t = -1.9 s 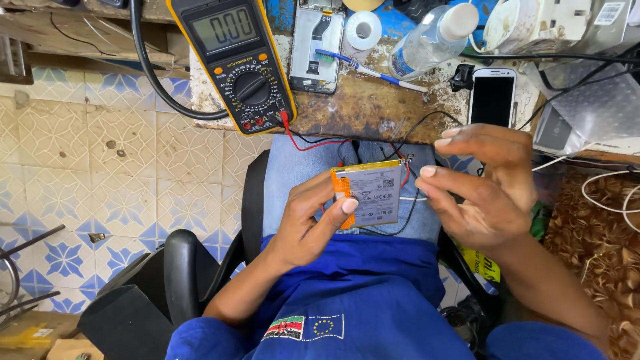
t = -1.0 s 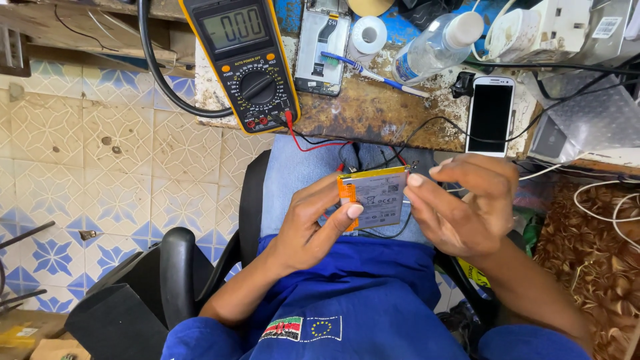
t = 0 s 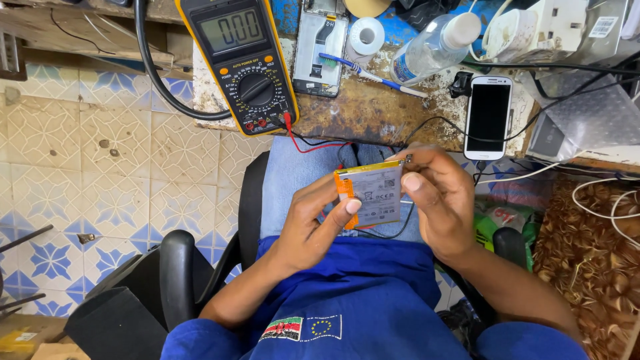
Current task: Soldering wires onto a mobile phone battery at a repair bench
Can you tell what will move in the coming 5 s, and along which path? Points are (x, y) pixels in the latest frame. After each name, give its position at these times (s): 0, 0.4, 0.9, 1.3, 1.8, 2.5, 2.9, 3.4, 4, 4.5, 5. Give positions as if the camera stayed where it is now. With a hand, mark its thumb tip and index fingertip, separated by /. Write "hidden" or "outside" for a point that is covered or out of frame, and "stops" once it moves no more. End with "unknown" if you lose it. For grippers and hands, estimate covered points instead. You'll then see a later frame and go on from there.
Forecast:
phone battery with orange tab: (369, 196) (342, 152) (343, 141) (351, 130) stops
black multimeter probe: hidden (350, 196) (346, 196) (368, 187) (410, 183) (400, 117) (397, 111) (391, 108) (396, 101) stops
red multimeter probe: (340, 169) (340, 169) (340, 169) (340, 169) (331, 167) (331, 184) (341, 179) (347, 129) (356, 86) (354, 84) (356, 81)
left hand: (355, 198)/(364, 205) (335, 154)/(332, 174) (335, 141)/(330, 163) (323, 147)/(330, 143) (324, 177)/(335, 170) (335, 188)/(340, 183) (332, 191)/(338, 184) (341, 144)/(341, 139) (350, 101)/(351, 92) stops
right hand: (409, 181)/(393, 159) (407, 158)/(399, 158) (353, 196)/(347, 192) (366, 197)/(361, 193) (397, 183)/(406, 180) (395, 106)/(391, 99) (390, 102)/(384, 96) (379, 106)/(380, 92) (379, 100)/(376, 88) (377, 102)/(373, 92) (378, 101)/(375, 93)

